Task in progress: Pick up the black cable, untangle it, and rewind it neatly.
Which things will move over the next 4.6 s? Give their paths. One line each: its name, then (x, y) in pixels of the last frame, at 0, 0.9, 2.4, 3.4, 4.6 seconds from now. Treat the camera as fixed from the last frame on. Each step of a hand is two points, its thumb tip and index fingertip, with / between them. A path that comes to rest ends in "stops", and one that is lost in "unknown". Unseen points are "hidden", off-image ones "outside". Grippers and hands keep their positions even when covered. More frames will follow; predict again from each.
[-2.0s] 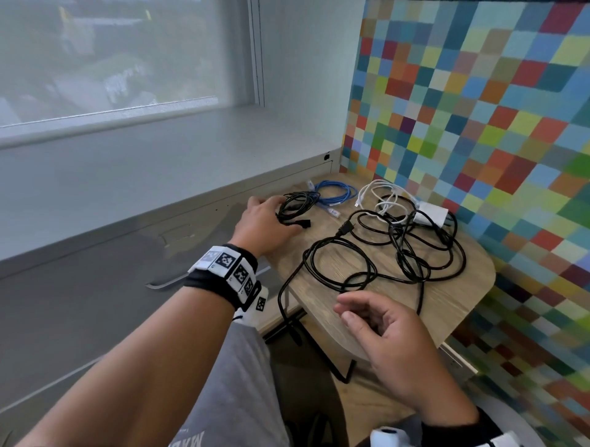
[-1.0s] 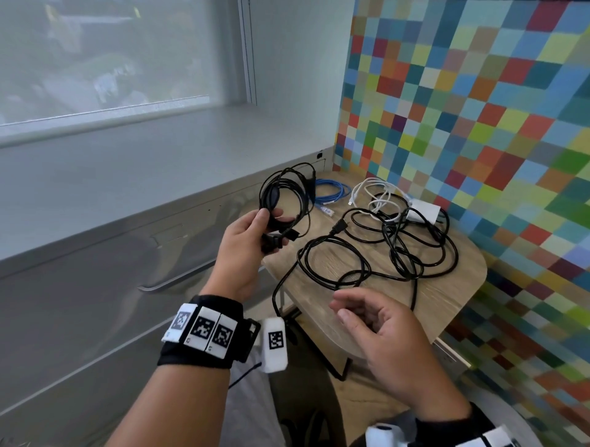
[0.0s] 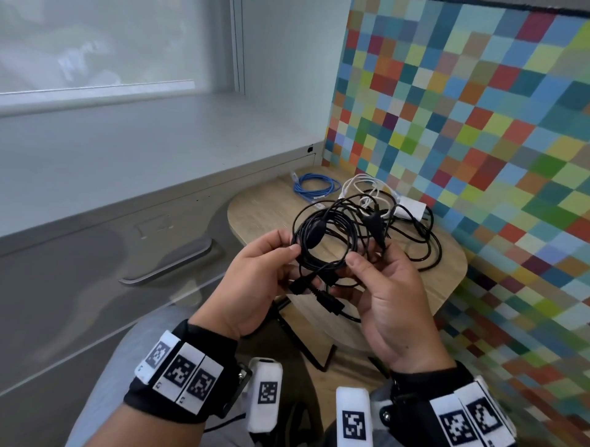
thin black cable with inline switch: (333, 240) (280, 258) (311, 259) (359, 269) (362, 297)
left hand: (300, 249)/(305, 243) (246, 241)/(249, 247) (265, 244)/(277, 240) (349, 278)/(343, 231) (354, 269)/(357, 273)
right hand: (351, 256)/(357, 246) (321, 256)/(320, 253) (367, 260)/(366, 246) (397, 276)/(381, 284) (378, 308)/(360, 311)

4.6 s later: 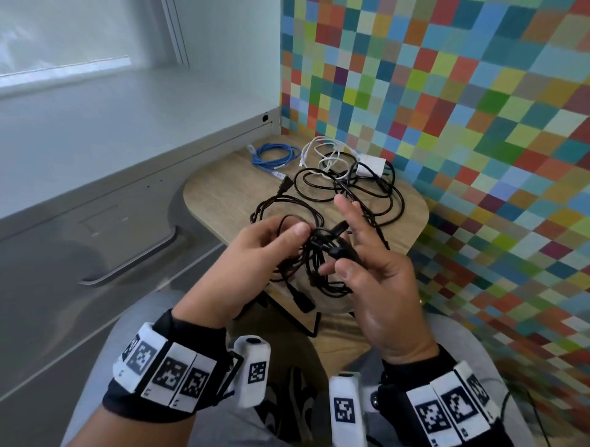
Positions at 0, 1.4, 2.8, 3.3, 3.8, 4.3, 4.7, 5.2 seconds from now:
thin black cable with inline switch: (319, 255) (326, 246) (323, 247) (326, 249) (318, 235) (316, 249) (302, 250) (309, 269)
left hand: (307, 229)/(315, 233) (316, 239)/(301, 222) (273, 215)/(264, 174) (326, 246)/(321, 244) (218, 188)/(225, 189) (295, 233)/(304, 247) (208, 173)/(235, 182) (249, 233)/(281, 220)
right hand: (333, 263)/(319, 270) (371, 225)/(355, 237) (371, 232)/(363, 217) (331, 248)/(346, 213) (375, 230)/(371, 218) (353, 239)/(345, 219) (359, 236)/(348, 226) (348, 245)/(331, 226)

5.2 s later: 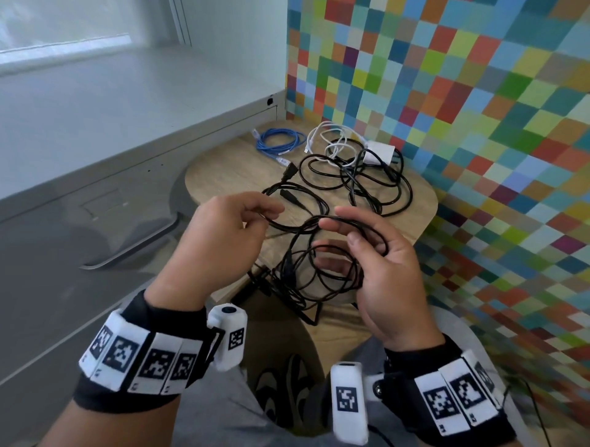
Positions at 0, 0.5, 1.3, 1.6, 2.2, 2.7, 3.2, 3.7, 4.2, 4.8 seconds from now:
thin black cable with inline switch: (313, 258) (318, 259) (320, 260) (318, 269) (315, 261) (320, 255) (298, 247) (283, 183) (330, 216) (278, 236)
left hand: (252, 220)/(285, 207) (306, 229)/(299, 240) (297, 227)/(308, 231) (317, 230)/(319, 242) (251, 192)/(261, 187) (315, 226)/(320, 241) (262, 179)/(269, 193) (190, 149)/(208, 171) (312, 212)/(322, 216) (274, 217)/(272, 223)
right hand: (354, 234)/(338, 214) (352, 235)/(338, 213) (356, 225)/(346, 225) (334, 239)/(336, 224) (383, 223)/(372, 210) (364, 225)/(364, 188) (370, 223)/(359, 221) (397, 213)/(395, 199) (317, 244)/(373, 164) (352, 224)/(347, 189)

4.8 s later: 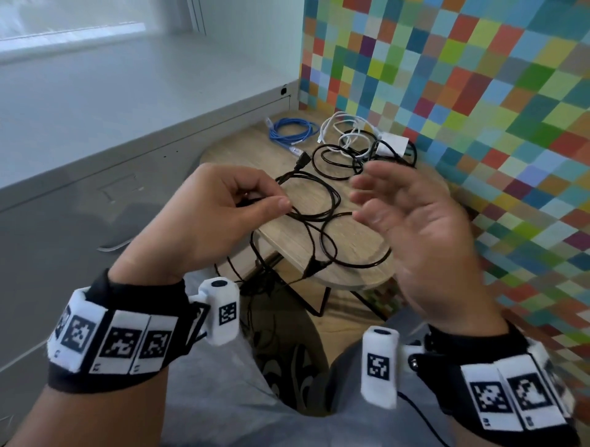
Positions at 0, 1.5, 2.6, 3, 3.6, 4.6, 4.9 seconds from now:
thin black cable with inline switch: (295, 219) (324, 190) (262, 182) (302, 208) (306, 217) (328, 204) (272, 174)
left hand: (292, 201)/(290, 207) (257, 201)/(265, 210) (196, 107)/(243, 142) (304, 194)/(287, 233) (294, 227)/(298, 220) (312, 190)/(318, 208) (226, 139)/(232, 165)
right hand: (369, 208)/(365, 174) (454, 166)/(413, 174) (401, 185)/(369, 179) (334, 208)/(325, 184) (377, 188)/(366, 164) (383, 185)/(362, 173) (344, 229)/(317, 247)

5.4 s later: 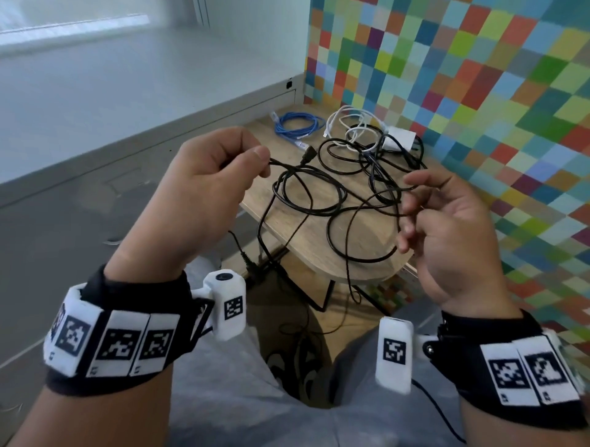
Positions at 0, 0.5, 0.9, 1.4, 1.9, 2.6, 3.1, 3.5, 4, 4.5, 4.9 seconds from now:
thin black cable with inline switch: (309, 184) (323, 211) (333, 214) (297, 173) (341, 220) (298, 186) (320, 196) (317, 186) (283, 169) (339, 215) (316, 208)
left hand: (262, 149)/(266, 175) (305, 192)/(309, 212) (317, 205)/(310, 249) (263, 141)/(293, 157) (338, 202)/(339, 225) (281, 147)/(295, 170) (317, 165)/(325, 191) (294, 153)/(305, 181) (249, 123)/(269, 146) (337, 196)/(324, 219) (302, 179)/(301, 215)
right hand: (412, 227)/(405, 182) (322, 223)/(311, 196) (350, 216)/(344, 214) (346, 225)/(343, 228) (314, 251)/(320, 265) (346, 223)/(342, 217) (322, 239)/(314, 242) (326, 231)/(329, 222) (348, 215)/(343, 212) (317, 242)/(316, 254) (393, 197)/(396, 189)

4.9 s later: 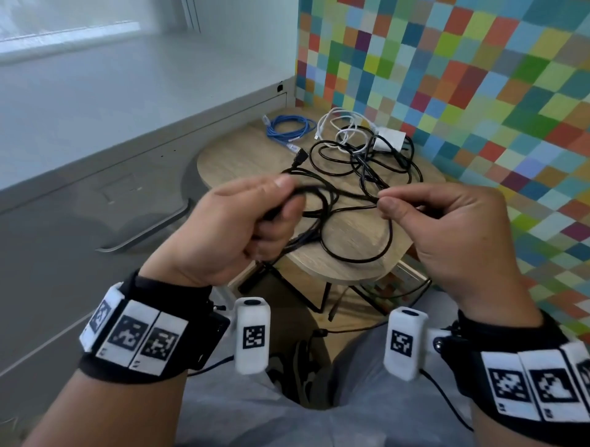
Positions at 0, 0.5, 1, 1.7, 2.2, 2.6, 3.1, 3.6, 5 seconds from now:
thin black cable with inline switch: (304, 210) (319, 186) (323, 188) (276, 173) (278, 163) (272, 161) (268, 163) (262, 156) (307, 196)
left hand: (290, 182)/(288, 218) (319, 173)/(329, 194) (325, 182)/(325, 205) (244, 134)/(260, 158) (251, 130)/(272, 157) (242, 122)/(264, 156) (234, 122)/(253, 153) (242, 124)/(266, 155) (281, 154)/(288, 184)
right hand: (380, 197)/(383, 189) (311, 232)/(305, 236) (310, 245)/(303, 263) (309, 225)/(306, 216) (317, 208)/(306, 212) (292, 229)/(315, 183) (311, 220)/(302, 222) (306, 233)/(301, 226) (341, 206)/(337, 202)

